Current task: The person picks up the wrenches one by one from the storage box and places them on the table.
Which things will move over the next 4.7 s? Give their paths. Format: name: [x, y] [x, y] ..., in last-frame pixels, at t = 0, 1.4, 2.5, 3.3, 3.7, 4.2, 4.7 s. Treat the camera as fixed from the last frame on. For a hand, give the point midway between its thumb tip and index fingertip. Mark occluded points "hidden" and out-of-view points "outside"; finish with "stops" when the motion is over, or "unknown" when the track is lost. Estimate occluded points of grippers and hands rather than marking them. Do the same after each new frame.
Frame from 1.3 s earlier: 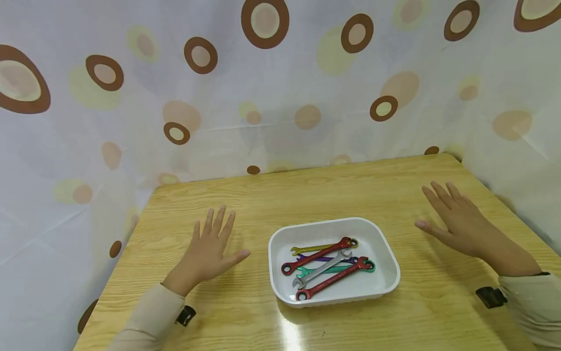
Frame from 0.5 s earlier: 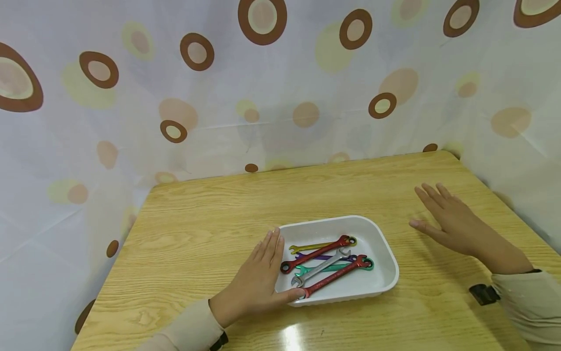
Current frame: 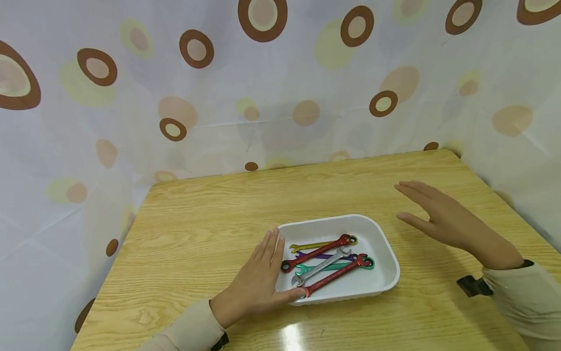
red combination wrench: [317, 252] [317, 252] [316, 253] [316, 249] [321, 238] [343, 220] [392, 215]
right hand: [399, 201] [308, 241] [316, 254] [313, 248] [318, 238] [339, 219] [383, 208]

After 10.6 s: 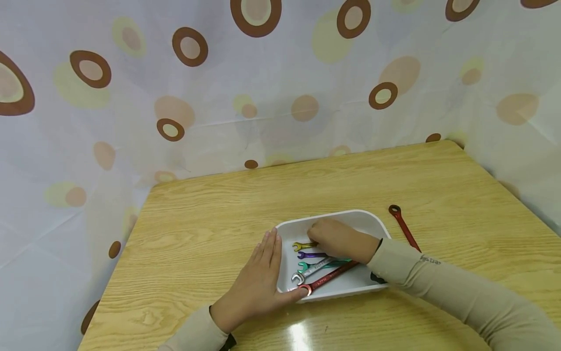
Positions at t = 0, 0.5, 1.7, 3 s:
gold combination wrench: [316, 244] [315, 248] [314, 247] [373, 198]
right hand: [321, 243] [321, 245] [320, 245] [370, 191]

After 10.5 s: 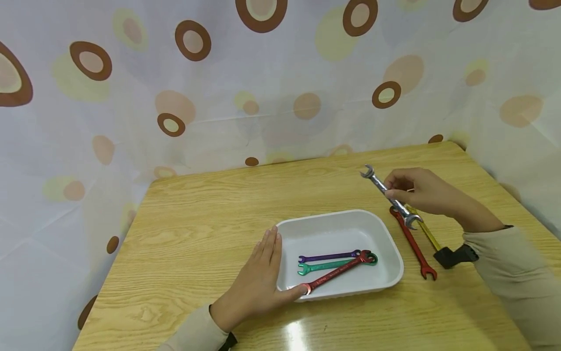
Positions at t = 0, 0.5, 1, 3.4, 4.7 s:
silver open-ended wrench: [391, 196] [439, 209] [448, 226] stops
right hand: [388, 194] [432, 203] [441, 217] [444, 218] [373, 240]

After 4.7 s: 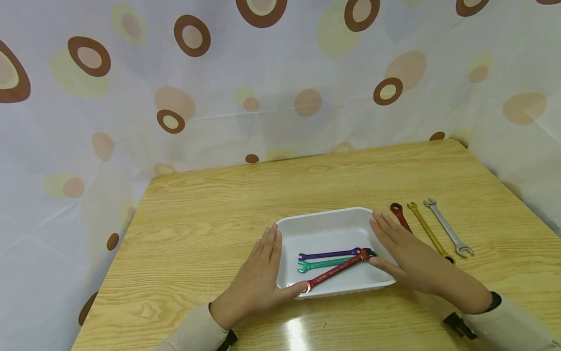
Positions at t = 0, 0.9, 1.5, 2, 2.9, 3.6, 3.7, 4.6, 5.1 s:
purple combination wrench: [330, 254] [330, 254] [330, 254] [330, 254] [330, 253] [323, 241] [321, 236] [243, 235] [241, 254]

